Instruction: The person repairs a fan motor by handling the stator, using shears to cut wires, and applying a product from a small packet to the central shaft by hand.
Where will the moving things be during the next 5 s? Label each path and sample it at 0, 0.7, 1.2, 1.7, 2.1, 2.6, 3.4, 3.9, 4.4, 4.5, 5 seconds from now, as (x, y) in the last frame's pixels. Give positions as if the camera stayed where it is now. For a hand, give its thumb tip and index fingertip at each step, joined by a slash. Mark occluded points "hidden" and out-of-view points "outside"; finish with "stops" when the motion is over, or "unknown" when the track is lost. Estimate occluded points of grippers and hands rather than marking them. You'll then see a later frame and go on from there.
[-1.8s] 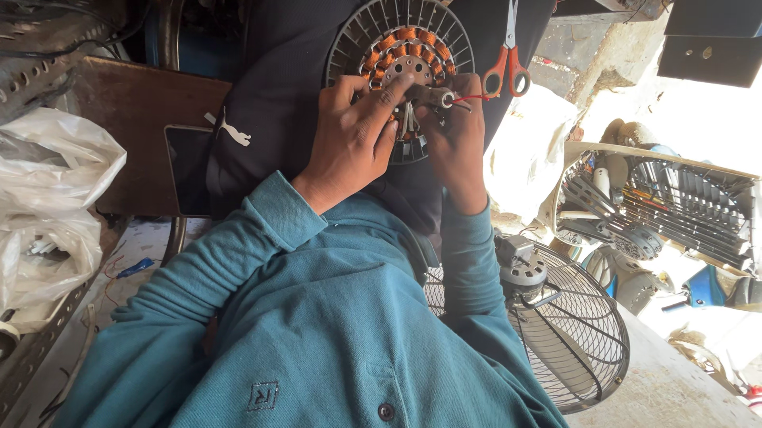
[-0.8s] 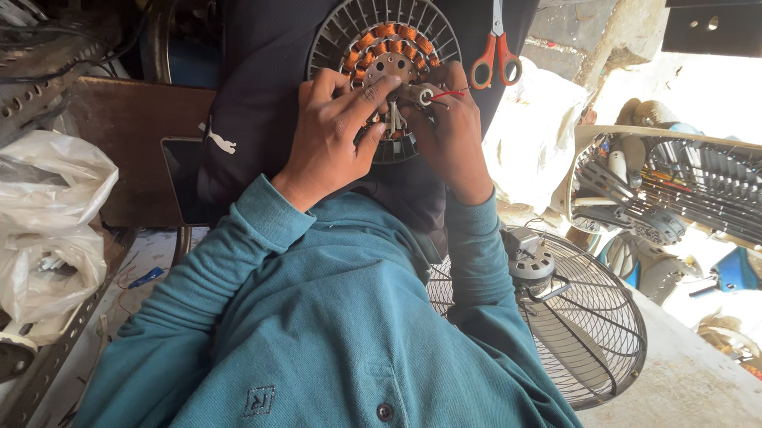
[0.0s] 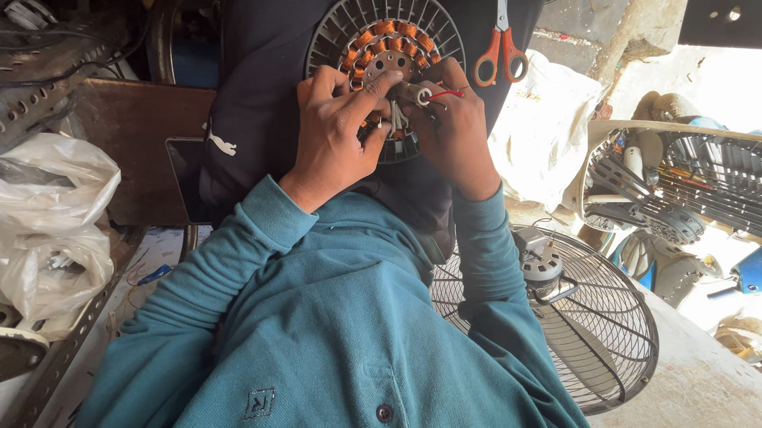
left hand: (390, 126)/(399, 74) (387, 126)/(400, 74) (386, 117)/(384, 68) (390, 116)/(381, 117) (393, 116)/(391, 112) (391, 114)/(390, 84) (390, 110)/(395, 77) (392, 110)/(401, 75) (385, 113)/(387, 80) (387, 114)/(391, 79) (388, 121)/(382, 75)
right hand: (409, 108)/(406, 91) (424, 115)/(419, 89) (413, 116)/(416, 99) (407, 109)/(414, 96) (405, 113)/(413, 100) (405, 115)/(405, 102) (405, 112)/(404, 99) (401, 111)/(413, 97) (398, 118)/(407, 105) (396, 117)/(409, 117) (396, 118)/(407, 118)

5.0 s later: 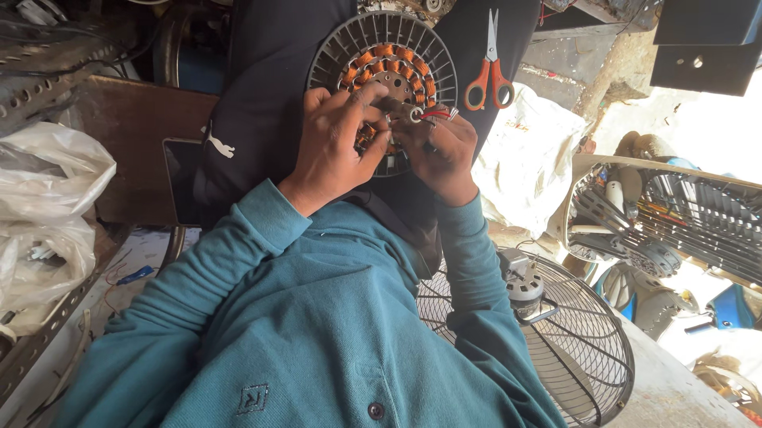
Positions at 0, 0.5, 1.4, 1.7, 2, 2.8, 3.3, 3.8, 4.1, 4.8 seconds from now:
left hand: (389, 133)/(385, 88) (387, 133)/(381, 101) (393, 144)/(383, 126) (389, 134)/(383, 125) (388, 132)/(383, 123) (387, 135)/(385, 120) (390, 130)/(388, 118) (376, 130)/(373, 121) (384, 135)/(380, 124) (392, 128)/(382, 122)
right hand: (396, 131)/(407, 131) (399, 137)/(406, 134) (399, 141)/(413, 136) (395, 135)/(410, 137) (394, 136)/(399, 123) (401, 127)/(413, 111) (394, 130)/(405, 111) (421, 129)/(424, 115) (412, 131)/(418, 116) (406, 128)/(415, 111)

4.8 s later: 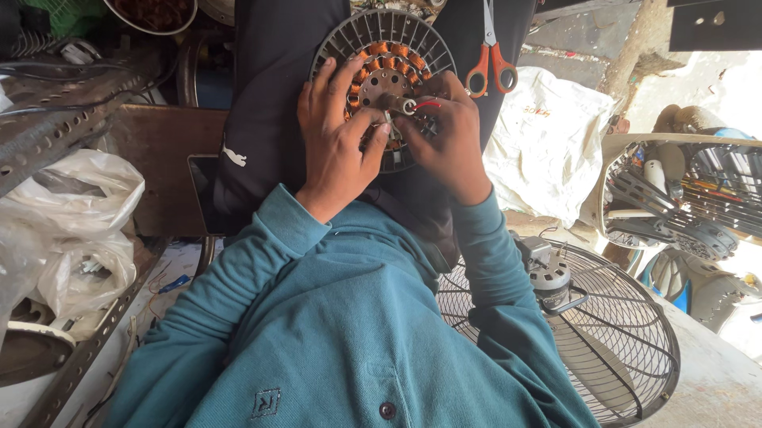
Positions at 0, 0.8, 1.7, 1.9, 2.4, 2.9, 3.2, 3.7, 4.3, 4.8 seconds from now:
orange-handled scissors: (491, 52) (491, 52) (491, 52) (491, 52) (491, 52) (491, 52) (487, 50) (493, 60) (411, 148) (404, 147)
left hand: (386, 128)/(377, 123) (382, 128)/(379, 127) (375, 137)/(382, 127) (377, 139)/(382, 127) (380, 124)/(375, 121) (376, 125)/(372, 117) (386, 129)/(377, 121) (382, 119)/(375, 119) (380, 113)/(372, 114) (377, 112)/(373, 111)
right hand: (400, 126)/(406, 108) (388, 131)/(395, 113) (401, 135)/(395, 115) (400, 136)/(393, 117) (388, 130)/(394, 109) (451, 95)/(453, 74) (476, 81)/(497, 57) (500, 101)/(493, 71) (419, 194)/(400, 185) (406, 191)/(398, 179)

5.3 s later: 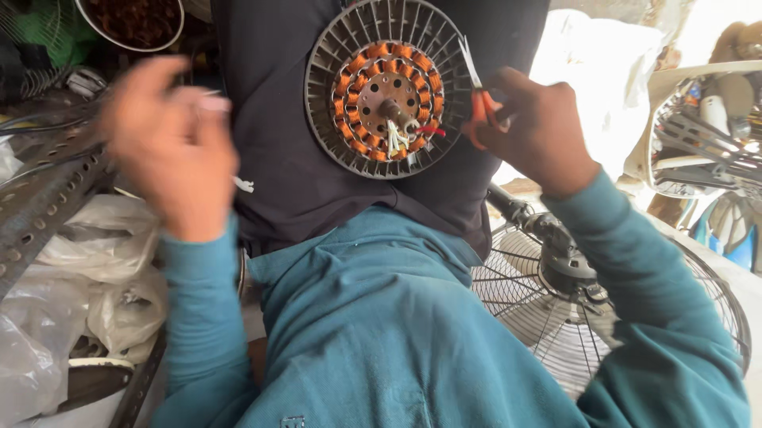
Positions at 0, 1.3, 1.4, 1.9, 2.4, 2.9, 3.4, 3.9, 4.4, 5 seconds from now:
fan motor stator with copper coils: (387, 100) (386, 114) (384, 115) (377, 117) (377, 115) (377, 114) (377, 113) (381, 112) (377, 109) (375, 113)
orange-handled scissors: (480, 95) (451, 133) (454, 130) (460, 163) (442, 152) (446, 156) (442, 149) (442, 143) (439, 162) (439, 162)
left hand: (215, 100)/(204, 102) (363, 93)/(381, 100) (391, 128)/(401, 114) (402, 116)/(399, 92) (403, 117)/(394, 83) (419, 121)/(395, 74) (418, 123)/(380, 104) (422, 122)/(392, 89) (426, 125)/(391, 102) (422, 123)/(387, 103)
right hand: (469, 131)/(489, 93) (456, 159)/(466, 117) (454, 149)/(463, 124) (457, 196)/(465, 152) (448, 188)/(447, 145) (452, 192)/(445, 150) (450, 175)/(448, 141) (437, 172)/(454, 158) (431, 132)/(439, 124) (558, 75)/(611, 18)

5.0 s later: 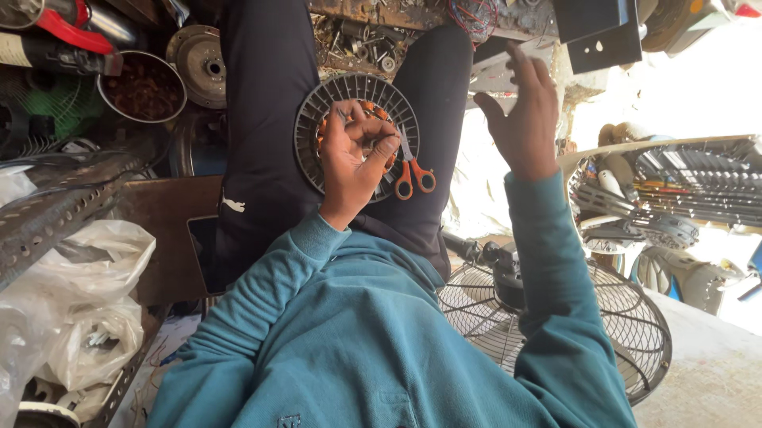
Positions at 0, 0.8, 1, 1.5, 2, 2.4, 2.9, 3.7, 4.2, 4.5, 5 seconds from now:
orange-handled scissors: (408, 163) (415, 161) (432, 170) (407, 166) (414, 159) (414, 167) (408, 172) stops
left hand: (395, 134)/(367, 120) (376, 137)/(356, 119) (371, 135)/(349, 120) (387, 139)/(359, 124) (390, 138)/(366, 116) (385, 133)/(362, 122) (388, 128)/(364, 113) (382, 135)/(363, 119) (336, 117)/(317, 100) (396, 142)/(395, 134) (398, 140)/(396, 134)
right hand: (486, 97)/(511, 58) (420, 183)/(425, 155) (433, 194)/(428, 164) (411, 194)/(413, 159) (421, 179)/(419, 155) (414, 190)/(420, 168) (401, 154)/(399, 132) (472, 82)/(462, 75) (439, 142)/(440, 113) (406, 148)/(407, 138) (415, 151)/(420, 131)

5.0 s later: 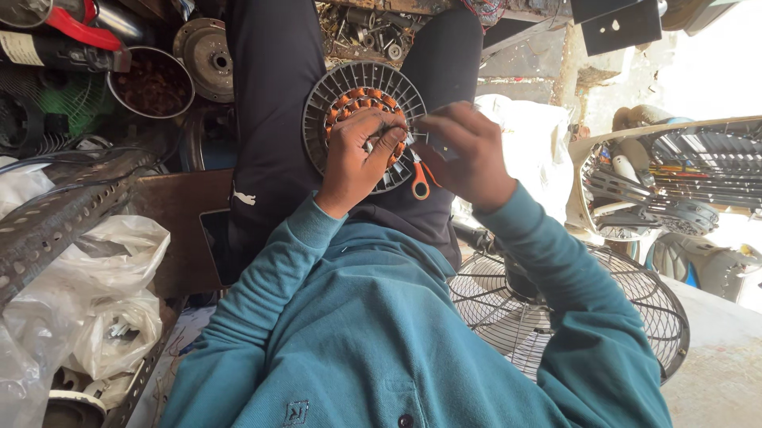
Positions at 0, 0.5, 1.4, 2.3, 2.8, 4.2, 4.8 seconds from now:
orange-handled scissors: (418, 163) (424, 162) outside outside stops
left hand: (405, 131)/(403, 126) (353, 112)/(355, 105) (400, 115)/(401, 109) (354, 75)/(352, 68) (362, 62)/(360, 60) outside (505, 1)/outside
right hand: (422, 142)/(427, 122) (424, 187)/(431, 135) (448, 2)/outside outside outside outside outside

